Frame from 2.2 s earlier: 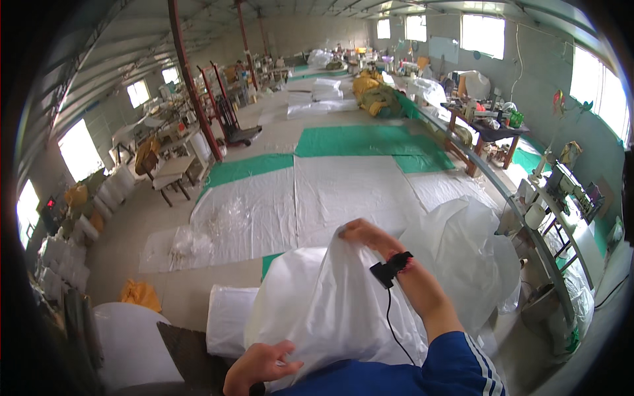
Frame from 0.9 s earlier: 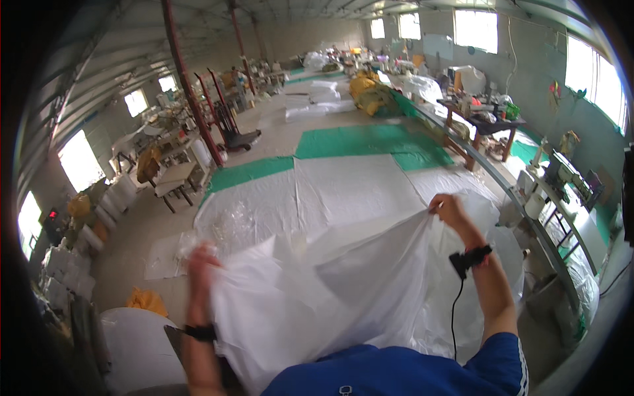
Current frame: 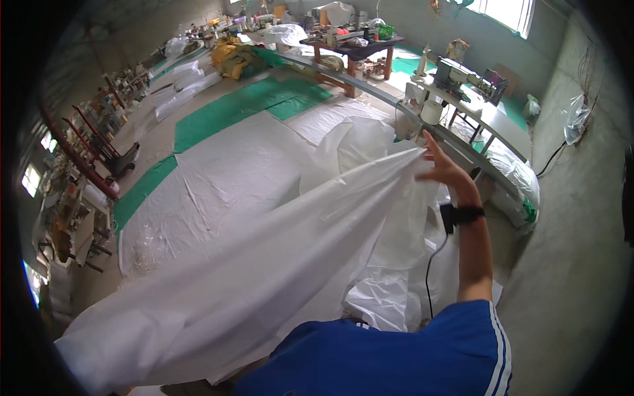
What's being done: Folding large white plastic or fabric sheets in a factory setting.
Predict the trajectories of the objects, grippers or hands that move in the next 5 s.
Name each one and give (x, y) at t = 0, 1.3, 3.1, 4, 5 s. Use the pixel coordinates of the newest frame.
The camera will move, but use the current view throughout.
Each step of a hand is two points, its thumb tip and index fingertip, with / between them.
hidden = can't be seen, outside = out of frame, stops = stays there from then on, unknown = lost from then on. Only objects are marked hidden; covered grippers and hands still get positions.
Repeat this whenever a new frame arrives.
large white plastic sheet: (263, 272) (258, 309) (161, 243) (265, 296) (271, 313)
left hand: (115, 245)/(119, 243) (184, 381)/(191, 383) (179, 369)/(177, 362) (227, 312)/(223, 305) (259, 338)/(242, 318)
right hand: (419, 173)/(420, 141) (372, 147)/(358, 147) (283, 216)/(273, 214) (225, 302)/(224, 298) (287, 322)/(286, 319)

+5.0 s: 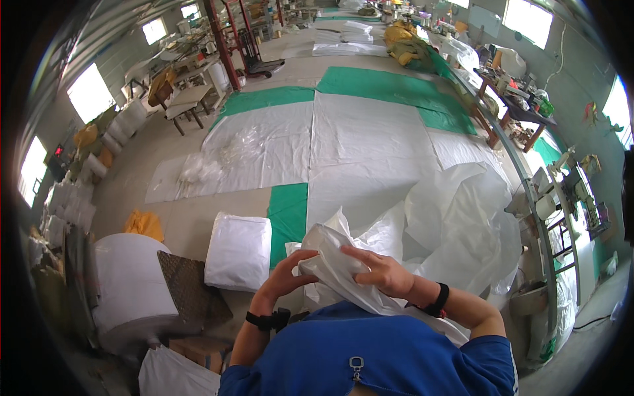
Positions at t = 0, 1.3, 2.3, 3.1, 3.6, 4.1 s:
large white plastic sheet: (352, 267) (374, 282) (345, 284) (394, 355) (427, 344) (439, 228)
left hand: (317, 281)/(316, 254) (355, 264)/(355, 227) (389, 324)/(398, 317) (360, 324)/(361, 320) (347, 324)/(366, 308) (325, 199)/(324, 178)
right hand: (364, 284)/(365, 281) (365, 240)/(358, 239) (402, 338)/(424, 320) outside unknown

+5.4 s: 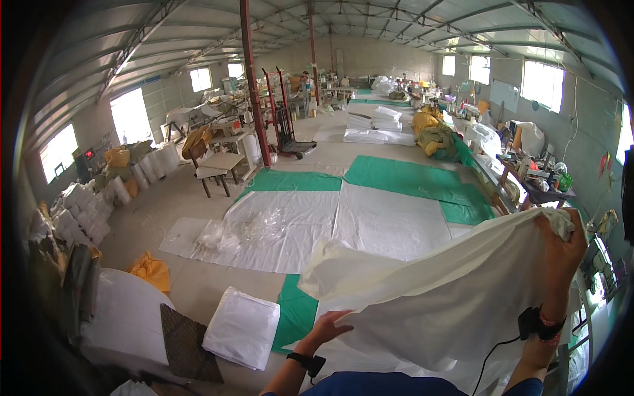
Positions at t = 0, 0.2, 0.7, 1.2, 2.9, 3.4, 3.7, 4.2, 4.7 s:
large white plastic sheet: (451, 302) (443, 301) (441, 309) (447, 316) (434, 293) (478, 307) (477, 311) (472, 324) (472, 327)
left hand: (352, 327)/(349, 315) (337, 334)/(337, 327) (341, 331)/(336, 308) (319, 360)/(315, 360) (368, 330)/(375, 316) (373, 352)/(377, 338) (360, 330)/(360, 330) (370, 346)/(371, 329) (366, 339)/(368, 331)
right hand: (541, 220)/(553, 217) (545, 220)/(557, 216) (558, 242)/(572, 240) (552, 239)/(560, 236) (501, 224)/(515, 208) unknown

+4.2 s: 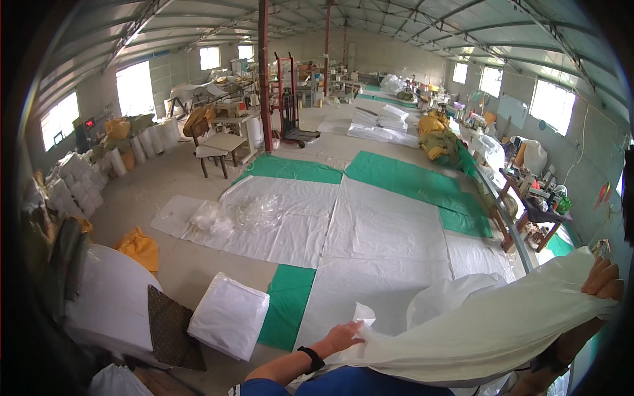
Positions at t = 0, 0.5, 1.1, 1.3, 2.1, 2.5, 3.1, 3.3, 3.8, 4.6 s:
large white plastic sheet: (475, 337) (475, 340) (474, 348) (469, 349) (460, 346) (446, 344) (410, 377) outside outside (183, 308)
left hand: (364, 348)/(366, 331) (361, 341)/(362, 333) (374, 322)/(371, 320) (364, 331)/(368, 321) (338, 356)/(333, 352) (316, 368)/(317, 364) (289, 379)/(290, 374) (275, 384)/(273, 377) (253, 380)/(259, 377) (197, 349)/(199, 344)
right hand: (595, 293)/(590, 302) (585, 298)/(578, 308) (575, 333)/(573, 331) (573, 336)/(570, 331) (546, 296)/(557, 288) (544, 311)/(560, 292) (524, 360)/(539, 361) (508, 394)/outside unknown

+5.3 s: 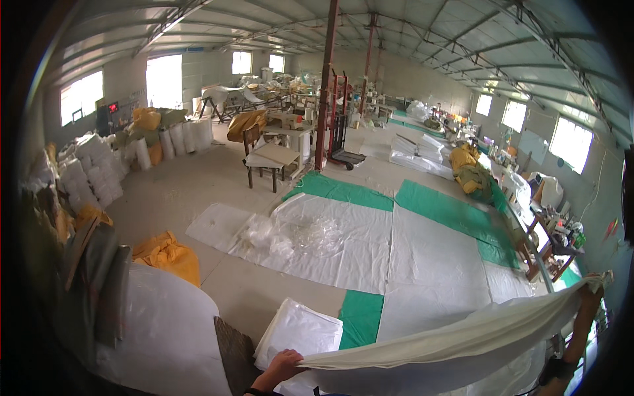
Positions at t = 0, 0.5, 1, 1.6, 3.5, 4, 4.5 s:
large white plastic sheet: (451, 354) (471, 322) (443, 237) (493, 268) (493, 191) (482, 234) (488, 252)
left hand: (308, 369)/(302, 363) (370, 293)/(364, 295) (380, 261)/(378, 255) (405, 275)/(399, 277) (419, 208)/(417, 206) (416, 221)/(411, 220) (408, 229)/(403, 228)
right hand: (583, 286)/(588, 281) (548, 283)/(548, 283) (503, 286)/(504, 285) (530, 247)/(533, 243) (535, 178)/(536, 178) unknown

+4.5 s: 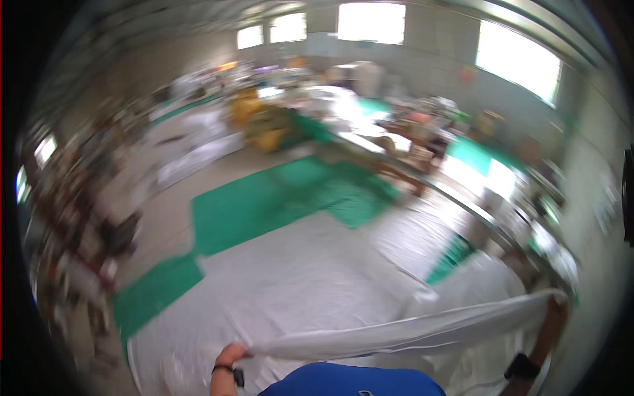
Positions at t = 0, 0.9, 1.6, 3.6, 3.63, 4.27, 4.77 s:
left hand: (251, 355)/(244, 353) (491, 346)/(491, 340) unknown

